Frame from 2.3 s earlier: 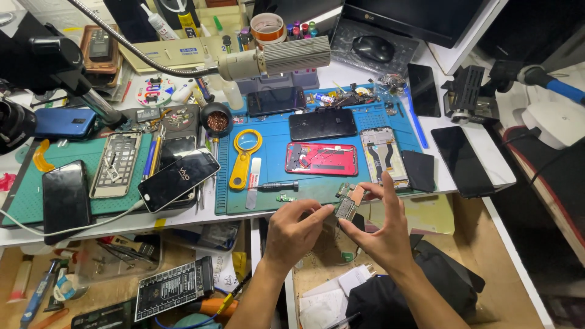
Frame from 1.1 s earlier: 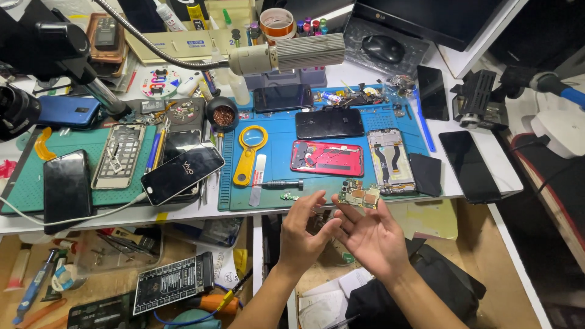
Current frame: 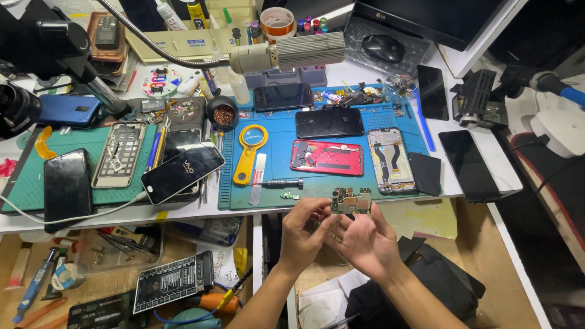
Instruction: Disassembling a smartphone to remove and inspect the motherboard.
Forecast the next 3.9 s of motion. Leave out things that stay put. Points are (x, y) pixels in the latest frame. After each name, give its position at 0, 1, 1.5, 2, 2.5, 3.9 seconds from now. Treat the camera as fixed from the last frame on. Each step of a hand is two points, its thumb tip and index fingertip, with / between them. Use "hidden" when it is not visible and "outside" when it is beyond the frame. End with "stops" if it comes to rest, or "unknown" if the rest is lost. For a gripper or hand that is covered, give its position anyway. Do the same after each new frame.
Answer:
green smartphone motherboard: (352, 202) (351, 202) (338, 209) (336, 211) (335, 213) (332, 217)
left hand: (337, 216)/(331, 203) (327, 211)/(323, 204) (320, 203)/(317, 201) (323, 203)/(320, 205) (323, 206)/(320, 207) (322, 212)/(319, 214)
right hand: (373, 202)/(328, 206) (370, 212)/(330, 201) (354, 220)/(335, 188) (353, 222)/(337, 188) (351, 225)/(339, 187) (346, 229)/(338, 187)

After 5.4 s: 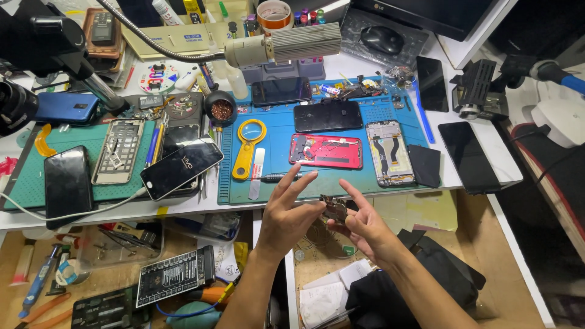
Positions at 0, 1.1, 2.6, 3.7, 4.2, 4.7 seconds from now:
right hand: (348, 221)/(341, 183) (348, 220)/(340, 184) (359, 207)/(337, 195) (355, 217)/(339, 190) stops

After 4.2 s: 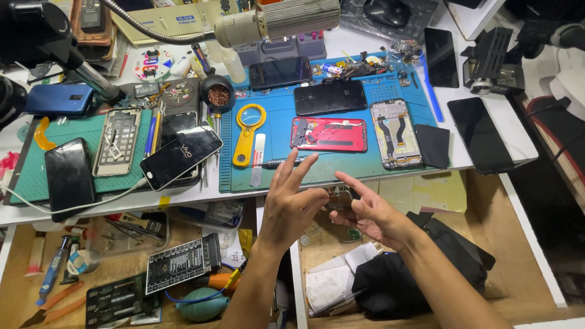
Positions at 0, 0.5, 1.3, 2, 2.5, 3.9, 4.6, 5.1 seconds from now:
green smartphone motherboard: (338, 198) (338, 199) (365, 183) (347, 189) (352, 191) (348, 218) (351, 219) (351, 213)
left hand: (328, 196)/(326, 197) (328, 196)/(326, 198) (343, 200)/(341, 180) (318, 186)/(314, 183) (323, 200)/(304, 161) (331, 212)/(350, 190) (332, 226)/(353, 194) (333, 226)/(349, 191)
right hand: (356, 204)/(340, 175) (357, 204)/(340, 175) (387, 190)/(349, 170) (357, 208)/(348, 163) (375, 191)/(341, 167) (366, 205)/(334, 194) (366, 205)/(337, 194) (373, 193)/(345, 193)

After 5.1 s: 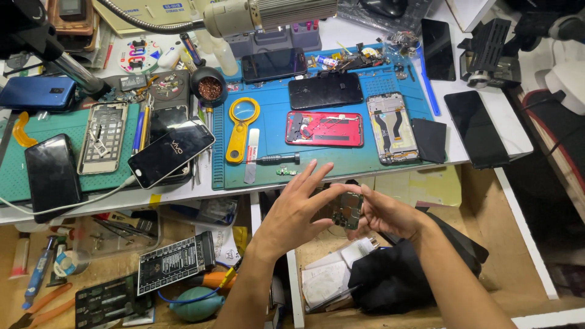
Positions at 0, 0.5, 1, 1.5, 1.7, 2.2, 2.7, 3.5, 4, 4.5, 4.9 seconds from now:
green smartphone motherboard: (348, 210) (354, 208) (355, 208) (357, 207) (366, 204) (367, 197) (362, 202) (358, 203) (357, 201) (350, 202) (359, 199)
left hand: (330, 224)/(347, 188) (342, 227)/(347, 183) (342, 227)/(348, 183) (337, 226)/(343, 176) (333, 212)/(341, 178) (339, 201)/(339, 196) (345, 204)/(344, 200) (350, 210)/(347, 209) (348, 210)/(350, 208) (346, 212)/(344, 211) (331, 198)/(336, 197)
right hand: (371, 190)/(342, 190) (374, 207)/(337, 179) (372, 205)/(342, 169) (378, 199)/(345, 167) (387, 191)/(352, 162) (387, 185)/(363, 162) (384, 193)/(364, 179) (374, 192)/(355, 183) (370, 195)/(356, 182) (358, 199)/(348, 184) (377, 193)/(363, 178)

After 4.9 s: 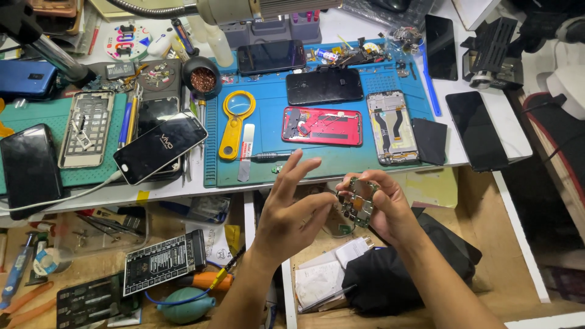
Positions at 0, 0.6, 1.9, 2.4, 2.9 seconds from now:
left hand: (330, 201)/(335, 200) (344, 214)/(345, 212) (345, 211)/(339, 215) stops
right hand: (377, 196)/(363, 179) (380, 200)/(362, 185) (361, 206)/(352, 190) (358, 209)/(350, 192) (362, 203)/(353, 187)

